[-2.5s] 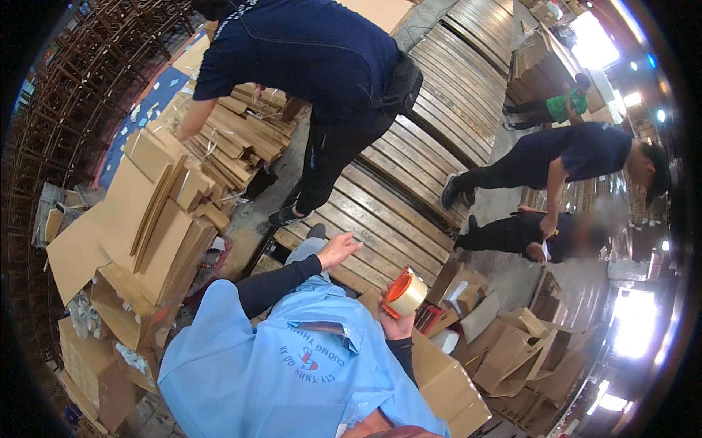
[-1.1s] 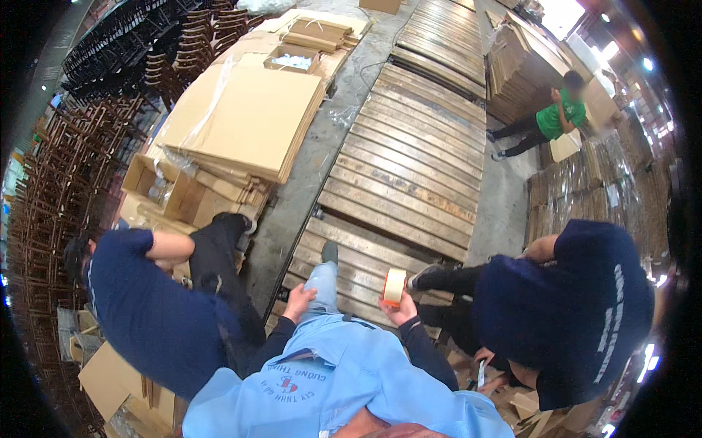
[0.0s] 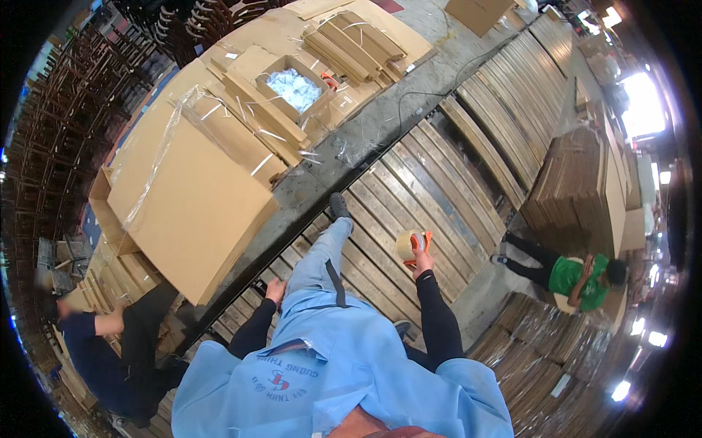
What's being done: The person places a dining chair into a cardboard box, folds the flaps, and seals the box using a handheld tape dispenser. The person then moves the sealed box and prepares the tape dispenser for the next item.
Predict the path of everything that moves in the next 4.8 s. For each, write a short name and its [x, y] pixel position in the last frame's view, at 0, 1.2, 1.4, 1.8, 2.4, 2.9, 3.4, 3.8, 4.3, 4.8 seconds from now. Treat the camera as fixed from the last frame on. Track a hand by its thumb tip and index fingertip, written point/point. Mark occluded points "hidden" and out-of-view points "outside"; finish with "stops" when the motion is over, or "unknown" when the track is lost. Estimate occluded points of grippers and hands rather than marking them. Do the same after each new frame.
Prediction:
orange tape dispenser with tan tape roll: [412, 245] [338, 99] [339, 98] [339, 98] [339, 98] hidden hidden hidden hidden hidden
orange tape dispenser: [330, 81] [330, 81] [329, 82] [334, 59] [338, 152] [308, 287] [291, 355] [243, 400] outside outside
empty white tape core: hidden [328, 89] [329, 89] [335, 74] [354, 166] [323, 275] [320, 391] [289, 434] outside outside
left hand: [287, 279]/[282, 279] [388, 234]/[371, 248] [385, 233]/[367, 249] [375, 223]/[360, 237] [346, 171]/[334, 167] [316, 284]/[305, 280] [337, 399]/[321, 406] outside outside outside
right hand: [412, 248]/[415, 243] [337, 98]/[349, 91] [333, 87]/[339, 84] [343, 71]/[345, 73] [356, 158]/[334, 157] [322, 256]/[294, 264] [293, 337]/[279, 343] [232, 386]/[238, 384] outside outside

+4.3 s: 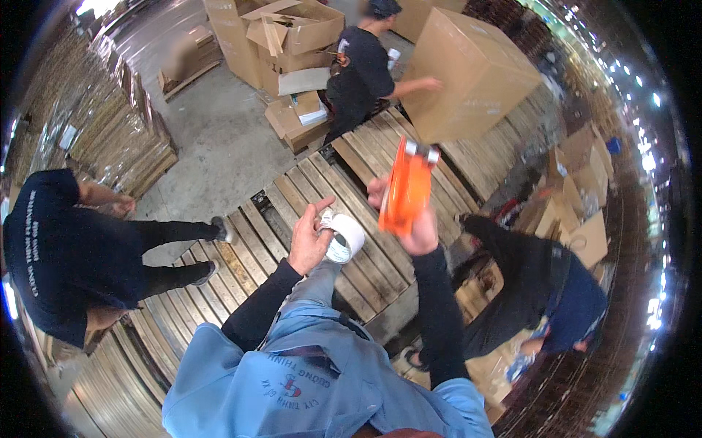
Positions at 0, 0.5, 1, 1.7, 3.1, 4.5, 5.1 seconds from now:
orange tape dispenser: [406, 189] [418, 176] [495, 147] [534, 151] [570, 162] [536, 142] [538, 146]
empty white tape core: [341, 238] [382, 174] [453, 147] [508, 141] [550, 157] [564, 206] [564, 206]
left hand: [326, 229]/[328, 202] [385, 160]/[392, 147] [452, 121]/[454, 120] [513, 120]/[515, 121] [567, 118]/[567, 120] [571, 152]/[570, 154] [553, 202]/[552, 203]
right hand: [404, 190]/[387, 174] [422, 178]/[410, 173] [484, 150]/[483, 143] [527, 146]/[526, 139] [566, 159]/[566, 157] [533, 140]/[530, 139] [539, 143]/[537, 140]

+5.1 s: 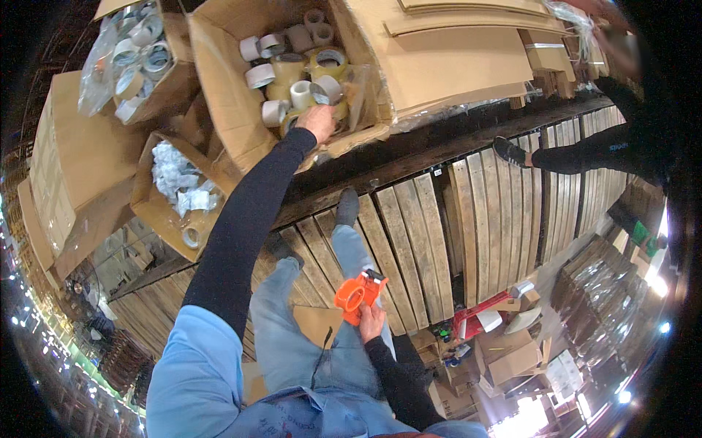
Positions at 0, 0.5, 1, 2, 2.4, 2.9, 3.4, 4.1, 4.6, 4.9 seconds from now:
orange tape dispenser: [360, 293] [370, 294] [389, 282] [332, 434] [347, 437] [439, 435] [466, 437] [475, 429] [487, 437] outside
full roll of clear yellowish tape: [338, 113] [320, 111] [270, 95] [285, 432] outside outside outside outside [489, 437] [479, 436]
left hand: [330, 120]/[328, 119] [333, 108]/[326, 92] [205, 75]/[243, 78] outside/[282, 430] outside outside outside outside [540, 423]/[523, 428] [524, 413]/[512, 418]
right hand: [362, 302]/[359, 306] [370, 300]/[363, 302] [388, 288]/[379, 282] outside/[319, 419] [355, 437]/[341, 433] [443, 437]/[440, 434] outside/[466, 435] [472, 435]/[481, 420] outside outside

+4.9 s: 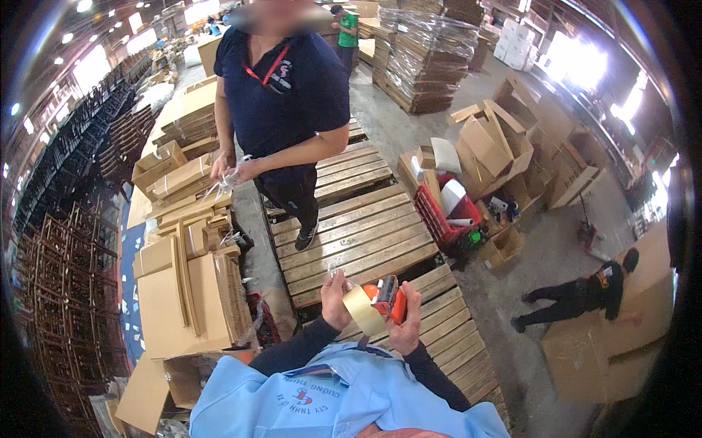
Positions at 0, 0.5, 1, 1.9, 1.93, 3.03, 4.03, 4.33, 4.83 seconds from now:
orange tape dispenser: [387, 299] [385, 317] [402, 308] [402, 336] [402, 335] [418, 369] [418, 329] [418, 322] [419, 315]
full roll of clear yellowish tape: [364, 310] [372, 305] [390, 319] [419, 359] [418, 358] [419, 390] hidden hidden [416, 333]
strip of clear tape: hidden hidden hidden [398, 291] [398, 292] [349, 285] [443, 328] [186, 345] [302, 332]
left hand: [339, 270]/[347, 280] [344, 276]/[351, 285] [373, 305]/[370, 304] [411, 300]/[398, 297] [406, 299]/[393, 298] [314, 239]/[311, 237] [435, 326]/[429, 331] [170, 360]/[157, 349] [298, 339]/[299, 339]
right hand: [388, 317]/[405, 284] [373, 331]/[393, 301] [401, 320]/[405, 292] [416, 330]/[379, 337] [416, 331]/[378, 337] [434, 382]/[411, 372] [407, 311]/[412, 305] [416, 320]/[426, 312] [426, 331]/[406, 311]

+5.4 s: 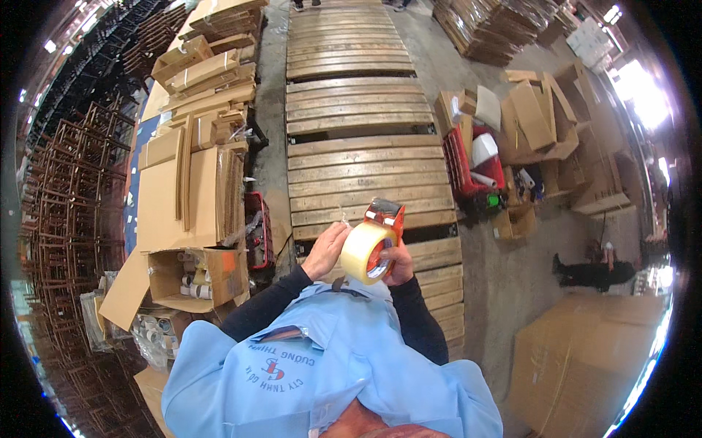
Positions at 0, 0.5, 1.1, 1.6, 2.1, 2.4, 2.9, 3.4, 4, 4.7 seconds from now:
orange tape dispenser: [383, 228] [373, 187] [354, 74] [288, 80] [276, 72] [265, 85] [231, 109] [226, 118] [247, 120] [266, 121]
full roll of clear yellowish tape: [369, 253] [367, 207] [352, 95] [302, 91] [287, 82] [276, 93] [236, 119] [231, 128] [249, 130] [266, 131]
strip of clear tape: [343, 219] [331, 148] [319, 84] [260, 91] [259, 100] [224, 154] [204, 180] [198, 207] [226, 200] [163, 270]
left hand: [347, 232]/[352, 235] [352, 180]/[346, 173] [324, 82]/[320, 84] [267, 91]/[268, 91] [250, 103]/[253, 110] [228, 145]/[237, 153] [195, 187]/[193, 190] [189, 214]/[191, 215] [228, 199]/[224, 205] [164, 258]/[163, 268]
right hand: [383, 254]/[370, 223] [381, 205]/[361, 183] [362, 92]/[351, 90] [306, 81]/[284, 88] [290, 72]/[275, 83] [278, 84]/[265, 93] [237, 110]/[228, 119] [233, 119]/[225, 128] [251, 122]/[245, 129] [268, 124]/[263, 129]

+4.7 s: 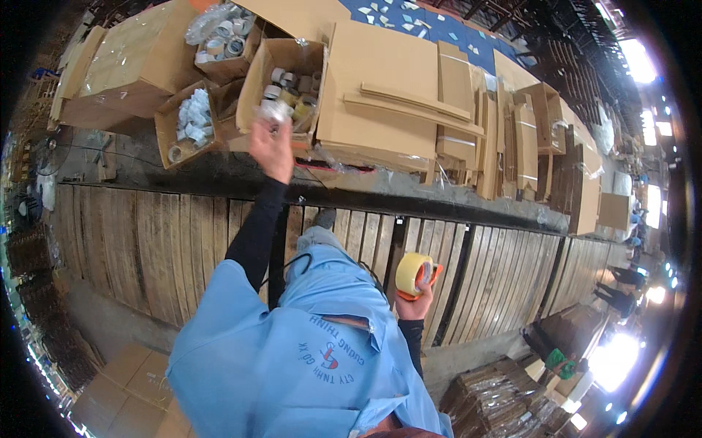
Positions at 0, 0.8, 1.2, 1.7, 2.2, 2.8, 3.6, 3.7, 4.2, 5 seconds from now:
orange tape dispenser: [424, 278] [429, 274] [457, 303] [466, 349] [483, 345] [529, 329] [565, 304] [564, 299] [580, 270] [576, 206]
full roll of clear yellowish tape: [415, 274] [412, 271] [430, 318] [448, 363] [471, 356] [522, 339] [564, 301] [564, 295] [580, 265] [576, 204]
left hand: [287, 118]/[274, 114] [354, 258]/[356, 250] [471, 243]/[481, 234] [487, 349]/[492, 342] [505, 347]/[507, 344] [564, 298]/[561, 303] [574, 279]/[568, 274] [575, 279]/[569, 276] [582, 267]/[580, 262] [578, 202]/[575, 202]
right hand: [420, 283]/[420, 266] [419, 281]/[421, 261] [440, 329]/[450, 293] [456, 366]/[461, 341] [482, 358]/[481, 337] [526, 339]/[527, 325] [565, 305]/[564, 299] [564, 300]/[563, 294] [578, 268]/[577, 267] [581, 269]/[578, 268]

